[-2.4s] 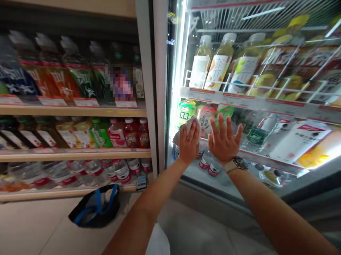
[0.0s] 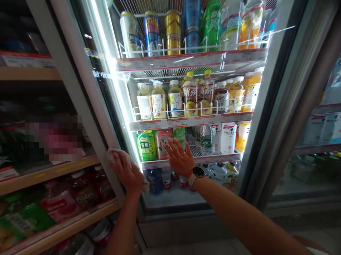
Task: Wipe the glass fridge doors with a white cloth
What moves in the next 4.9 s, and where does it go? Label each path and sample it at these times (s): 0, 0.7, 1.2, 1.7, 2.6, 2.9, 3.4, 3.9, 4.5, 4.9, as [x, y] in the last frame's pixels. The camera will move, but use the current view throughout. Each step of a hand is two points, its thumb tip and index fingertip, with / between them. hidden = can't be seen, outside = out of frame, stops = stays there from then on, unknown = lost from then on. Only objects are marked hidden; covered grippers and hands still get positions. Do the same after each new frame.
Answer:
white cloth: [126, 166] [151, 157] [139, 161] [151, 158] [156, 159] [133, 166] [155, 162] [133, 167] [146, 163] [139, 170]
left hand: [135, 163]/[124, 153] [160, 162]/[159, 152] [149, 163]/[144, 153] [158, 164]/[158, 154] [165, 165]/[165, 154] [140, 165]/[133, 153] [164, 165]/[161, 154] [143, 163]/[132, 155] [153, 166]/[151, 156] [145, 169]/[137, 160]

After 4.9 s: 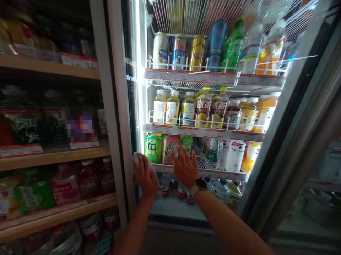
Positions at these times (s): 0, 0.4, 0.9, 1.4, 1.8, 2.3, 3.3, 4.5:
white cloth: [144, 169] [144, 165] [145, 169] [145, 170] [156, 180] [142, 177] [144, 180] [150, 176]
left hand: [150, 169]/[144, 158] [151, 167]/[149, 156] [154, 169]/[150, 157] [154, 171]/[153, 160] [165, 182]/[167, 171] [147, 175]/[140, 164] [148, 179]/[141, 168] [159, 176]/[156, 166]
right hand: [175, 163]/[169, 152] [174, 163]/[170, 152] [173, 168]/[171, 157] [171, 173]/[171, 162] stops

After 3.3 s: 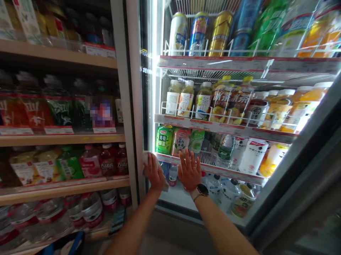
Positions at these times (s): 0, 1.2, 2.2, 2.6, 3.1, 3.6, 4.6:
white cloth: [153, 167] [159, 165] [163, 163] [148, 158] [166, 164] [149, 162] [147, 158]
left hand: [157, 167]/[151, 156] [167, 166]/[165, 156] [172, 165]/[171, 155] [154, 160]/[152, 148] [175, 166]/[175, 156] [154, 161]/[152, 150] [153, 163]/[156, 153]

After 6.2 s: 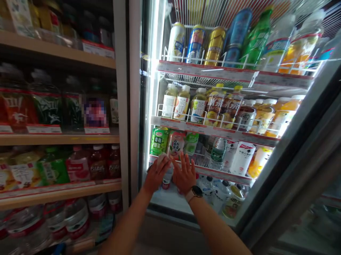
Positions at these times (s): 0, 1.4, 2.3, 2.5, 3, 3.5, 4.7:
white cloth: [160, 166] [158, 170] [155, 162] [166, 172] [145, 163] [159, 169] [143, 166]
left hand: [161, 170]/[170, 163] [166, 172]/[164, 162] [161, 165]/[157, 154] [170, 175]/[173, 166] [150, 164]/[145, 153] [163, 172]/[170, 164] [146, 164]/[143, 152]

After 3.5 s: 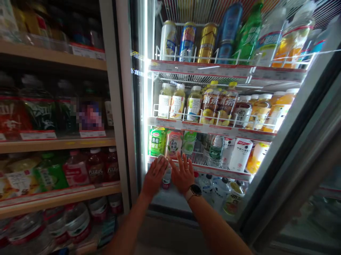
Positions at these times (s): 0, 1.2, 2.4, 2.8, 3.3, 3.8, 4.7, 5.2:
white cloth: [157, 170] [141, 168] [147, 166] [163, 171] [147, 165] [156, 169] [162, 170] [152, 164]
left hand: [161, 173]/[167, 164] [144, 166]/[140, 154] [152, 166]/[148, 154] [165, 173]/[168, 163] [151, 166]/[149, 155] [159, 170]/[163, 161] [164, 173]/[169, 163] [156, 166]/[154, 153]

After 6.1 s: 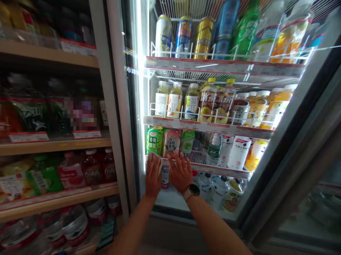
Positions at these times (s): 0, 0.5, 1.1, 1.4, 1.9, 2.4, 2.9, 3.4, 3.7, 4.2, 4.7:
white cloth: [153, 169] [152, 172] [162, 169] [149, 170] [158, 169] [146, 169] [163, 170] [142, 166] [162, 172] [136, 167] [161, 173]
left hand: [160, 170]/[158, 159] [158, 170]/[160, 160] [168, 170]/[166, 159] [154, 167]/[152, 156] [163, 169]/[162, 158] [150, 167]/[150, 156] [166, 172]/[167, 161] [144, 161]/[138, 150] [165, 174]/[164, 162] [138, 161]/[130, 149] [166, 174]/[168, 164]

